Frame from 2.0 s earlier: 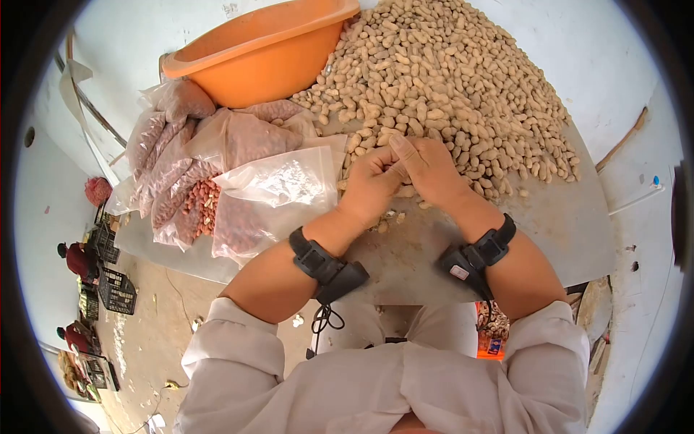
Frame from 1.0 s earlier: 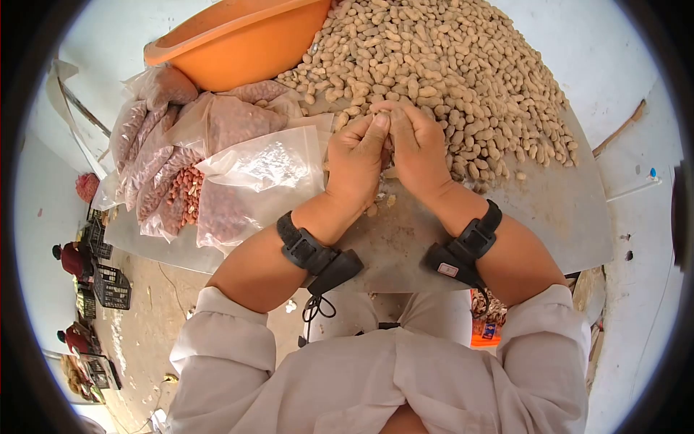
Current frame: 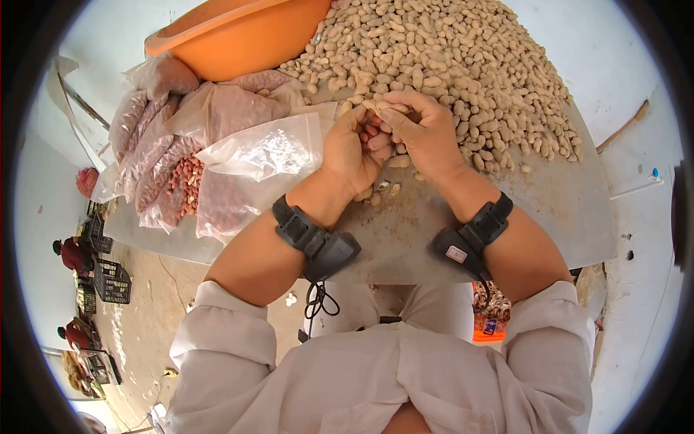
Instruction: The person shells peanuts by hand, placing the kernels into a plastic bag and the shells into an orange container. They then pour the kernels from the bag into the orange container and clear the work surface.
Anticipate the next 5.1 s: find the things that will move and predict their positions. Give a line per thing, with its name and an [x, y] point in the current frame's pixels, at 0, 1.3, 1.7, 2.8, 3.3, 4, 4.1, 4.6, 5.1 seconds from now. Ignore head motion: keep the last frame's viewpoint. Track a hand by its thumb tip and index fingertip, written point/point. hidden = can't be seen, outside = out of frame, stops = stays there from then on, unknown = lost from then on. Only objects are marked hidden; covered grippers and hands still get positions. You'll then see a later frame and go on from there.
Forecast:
handful of red peanut kernels: [371, 130] [354, 124] hidden hidden hidden hidden hidden hidden [375, 122]
peanut pod: hidden [406, 131] [388, 102] [381, 110] [387, 109] [385, 108] stops
empty peanut shells: [397, 109] hidden [419, 106] hidden [406, 115] [403, 115] [403, 114] [403, 112] [407, 104]
left hand: [363, 107]/[380, 115] [356, 96]/[368, 98] [379, 103]/[386, 107] [388, 113]/[394, 119] [386, 105]/[389, 121] [375, 100]/[385, 117] [375, 99]/[385, 114] [373, 97]/[385, 110] [367, 98]/[384, 114]
right hand: [387, 112]/[385, 103] [405, 137]/[405, 128] [397, 109]/[394, 94] [384, 118]/[376, 110] [387, 122]/[384, 105] [386, 118]/[384, 98] [385, 118]/[386, 97] [384, 113]/[380, 102] [400, 104]/[388, 96]

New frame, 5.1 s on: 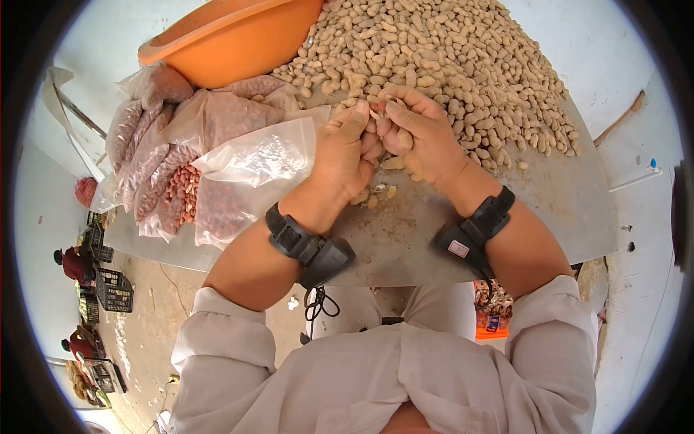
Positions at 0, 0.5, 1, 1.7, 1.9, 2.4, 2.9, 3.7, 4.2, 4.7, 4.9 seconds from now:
handful of red peanut kernels: [369, 125] [364, 135] [363, 135] [369, 141] [372, 144] [354, 129] [351, 130] [353, 126] [352, 126] [355, 130] hidden
peanut pod: [375, 107] [376, 112] [376, 117] [383, 115] [402, 110] hidden hidden hidden hidden hidden hidden
empty peanut shells: [400, 105] [400, 112] [396, 120] [406, 113] [428, 107] [572, 289] hidden hidden hidden hidden hidden
left hand: [360, 101]/[377, 116] [366, 111]/[377, 112] [362, 110]/[366, 125] [376, 113]/[381, 127] [378, 114]/[393, 114] [358, 104]/[374, 110] [349, 101]/[359, 113] [347, 100]/[361, 107] [349, 100]/[360, 106] [358, 103]/[367, 100] [362, 104]/[372, 96]
right hand: [393, 106]/[380, 98] [383, 122]/[378, 101] [385, 129]/[373, 111] [394, 123]/[383, 110] [417, 120]/[404, 108] [567, 298]/[561, 293] [581, 180]/[574, 170] [411, 90]/[401, 63] [414, 79]/[413, 75] [412, 80]/[413, 76] [401, 75]/[400, 72]

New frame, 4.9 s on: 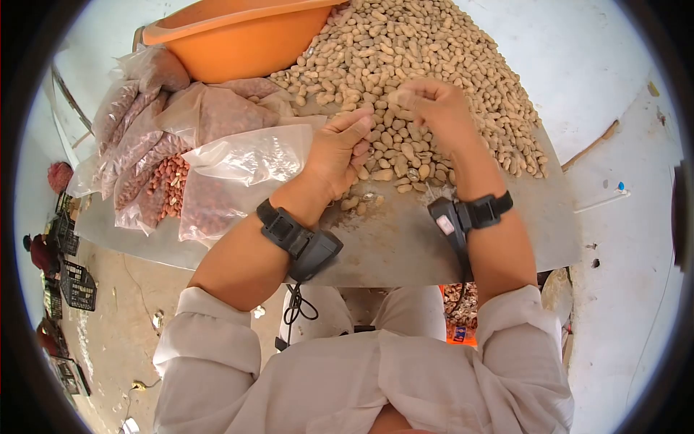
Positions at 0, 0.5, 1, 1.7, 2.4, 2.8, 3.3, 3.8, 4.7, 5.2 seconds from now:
handful of red peanut kernels: hidden hidden hidden hidden hidden [359, 138] [356, 140] [348, 138] stops
peanut pod: [402, 98] [376, 117] [380, 120] [380, 117] [377, 120] [373, 117] [371, 124] hidden hidden hidden
left hand: [366, 118]/[374, 112] [368, 115]/[374, 106] [387, 124]/[391, 116] [381, 118]/[388, 115] [367, 113]/[380, 128] [356, 113]/[369, 124] [356, 118]/[363, 132] [354, 107]/[372, 116] [350, 108]/[361, 110] [353, 110]/[363, 111]
right hand: [403, 97]/[401, 94] [389, 113]/[382, 108] [381, 126]/[377, 122] [380, 126]/[374, 119] [380, 127]/[379, 119] [380, 126]/[377, 114] [382, 130]/[374, 117] [497, 182]/[491, 165] [468, 131]/[465, 126] [448, 114]/[450, 111]

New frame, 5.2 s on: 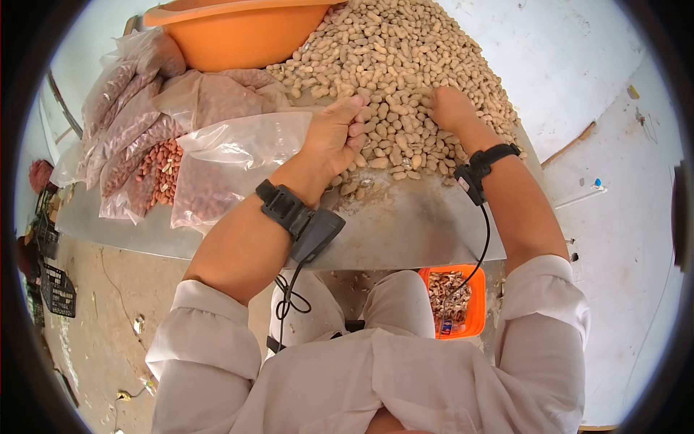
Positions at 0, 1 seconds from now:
peanut pod: [427, 102] [383, 112]
left hand: [358, 98]/[366, 100] [380, 106]/[382, 109]
right hand: [438, 109]/[439, 107] [389, 119]/[383, 117]

